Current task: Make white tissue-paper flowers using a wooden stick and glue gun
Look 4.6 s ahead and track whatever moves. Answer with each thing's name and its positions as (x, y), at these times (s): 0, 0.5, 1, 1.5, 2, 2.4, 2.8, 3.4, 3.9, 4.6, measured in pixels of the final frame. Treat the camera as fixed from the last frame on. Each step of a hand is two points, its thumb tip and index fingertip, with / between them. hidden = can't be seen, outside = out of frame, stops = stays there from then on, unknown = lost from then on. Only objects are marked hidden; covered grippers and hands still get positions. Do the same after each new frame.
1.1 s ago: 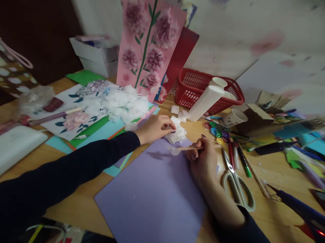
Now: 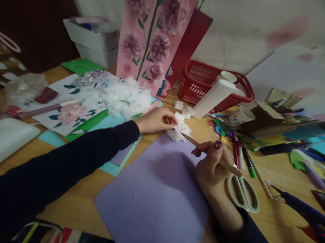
flat wooden stick: (211, 155) (194, 151) (189, 144) (186, 133) (206, 141) (192, 144) (201, 147) (200, 141) (191, 142) (203, 136)
left hand: (174, 129)/(176, 126) (176, 127)/(176, 127) (168, 140)/(172, 116) (166, 148)/(172, 118) (166, 149)/(171, 118) (171, 147)/(173, 117) (171, 145)/(173, 117) (173, 146)/(174, 129) (172, 147)/(174, 128) (173, 148)/(176, 126)
right hand: (218, 143)/(198, 152) (193, 143)/(185, 150) (187, 139)/(183, 147) (184, 126)/(183, 136) (210, 129)/(196, 143) (187, 142)/(184, 136) (193, 145)/(191, 142) (198, 142)/(198, 139) (187, 140)/(191, 151) (197, 134)/(196, 138)

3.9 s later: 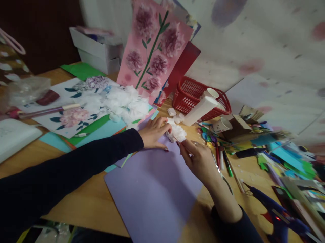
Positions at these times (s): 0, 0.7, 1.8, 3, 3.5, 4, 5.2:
flat wooden stick: (183, 146) (192, 141) (185, 151) (202, 145) (213, 148) (211, 150) (208, 193)
left hand: (167, 151)/(169, 133) (168, 151)/(170, 132) (167, 150)/(174, 133) (167, 151)/(173, 135) (186, 145)/(184, 131) (185, 133)/(183, 134) (179, 163)/(187, 172)
right hand: (180, 144)/(183, 154) (188, 140)/(187, 143) (183, 148)/(180, 149) (206, 147)/(201, 147) (232, 148)/(221, 148) (229, 150)/(222, 154) (220, 222)/(217, 205)

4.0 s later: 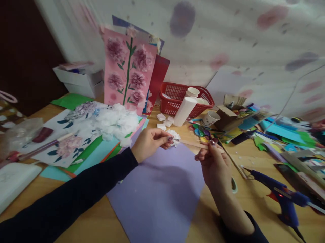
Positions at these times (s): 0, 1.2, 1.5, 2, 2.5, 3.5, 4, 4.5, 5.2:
flat wooden stick: (198, 146) (197, 188) (210, 199) outside outside (301, 232) hidden hidden (188, 139)
purple paper sheet: (156, 190) (156, 190) (156, 190) (156, 190) (156, 190) (156, 190) (167, 193) (174, 189) (174, 189)
white tissue-paper flower: (173, 138) (173, 138) (173, 138) (173, 138) (173, 138) (173, 138) (163, 134) (165, 136) (164, 138)
left hand: (171, 137)/(171, 137) (173, 166)/(182, 172) (168, 160)/(175, 165) unknown
right hand: (213, 143)/(209, 147) (214, 212)/(203, 197) (226, 242)/(217, 225) unknown

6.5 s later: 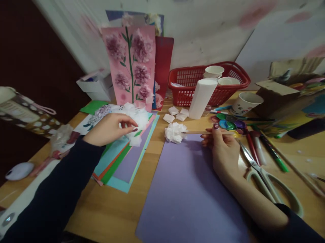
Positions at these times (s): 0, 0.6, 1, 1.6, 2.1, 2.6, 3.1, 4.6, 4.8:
small white tissue square: (135, 141) (135, 142) (132, 143) (135, 155) (133, 152) (129, 144) (161, 146) (176, 143) (181, 138)
left hand: (137, 128)/(137, 128) (134, 140)/(132, 140) (130, 140)/(128, 138) (137, 148)/(138, 138) (135, 144)/(135, 130) (137, 134)/(133, 123) (163, 142)/(159, 128) (180, 139)/(176, 123) (184, 135)/(185, 122)

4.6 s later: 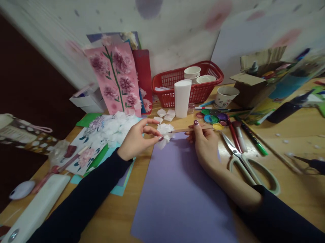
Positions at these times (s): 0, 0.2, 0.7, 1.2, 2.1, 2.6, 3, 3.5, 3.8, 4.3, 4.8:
small white tissue square: (162, 142) (168, 137) (168, 135) hidden hidden hidden hidden hidden hidden hidden hidden
small white tissue square: hidden hidden hidden hidden hidden (129, 150) (128, 150) (155, 146) (169, 137) (169, 133) (167, 131)
left hand: (163, 138)/(159, 125) (169, 134)/(169, 122) (171, 131)/(170, 122) (167, 147)/(167, 123) (166, 151)/(160, 119) (127, 128)/(128, 125) (126, 149)/(125, 150) (154, 146)/(151, 142) (165, 138)/(166, 133) (166, 133)/(169, 128) (167, 135)/(169, 125)
right hand: (196, 120)/(190, 129) (197, 120)/(192, 129) (194, 127)/(188, 133) (188, 131)/(183, 134) (195, 126)/(188, 131) (199, 125)/(190, 133) (196, 126)/(189, 133) (191, 128)/(185, 133) (192, 126)/(187, 132) (192, 131)/(186, 135) (188, 131)/(183, 135)

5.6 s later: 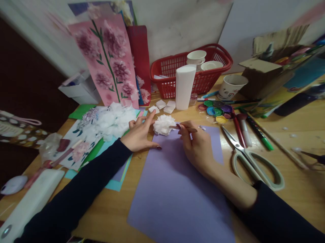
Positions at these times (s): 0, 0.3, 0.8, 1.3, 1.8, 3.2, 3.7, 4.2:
flat wooden stick: (183, 128) (191, 125) (197, 127) (192, 130) (190, 127) (186, 129) (182, 129) (182, 127)
small white tissue square: (113, 147) (113, 147) (113, 147) (113, 147) (129, 140) (164, 128) hidden hidden
left hand: (161, 146)/(159, 115) (161, 147)/(155, 111) (129, 123)/(130, 117) (115, 146)/(114, 146) (131, 137)/(127, 133) (165, 134)/(162, 114) (163, 153)/(158, 115) (163, 154)/(153, 111)
right hand: (180, 126)/(178, 131) (195, 121)/(187, 126) (205, 118)/(193, 127) (197, 121)/(187, 130) (191, 122)/(185, 126) (187, 125)/(181, 128) (181, 127)/(176, 130) (181, 124)/(177, 128)

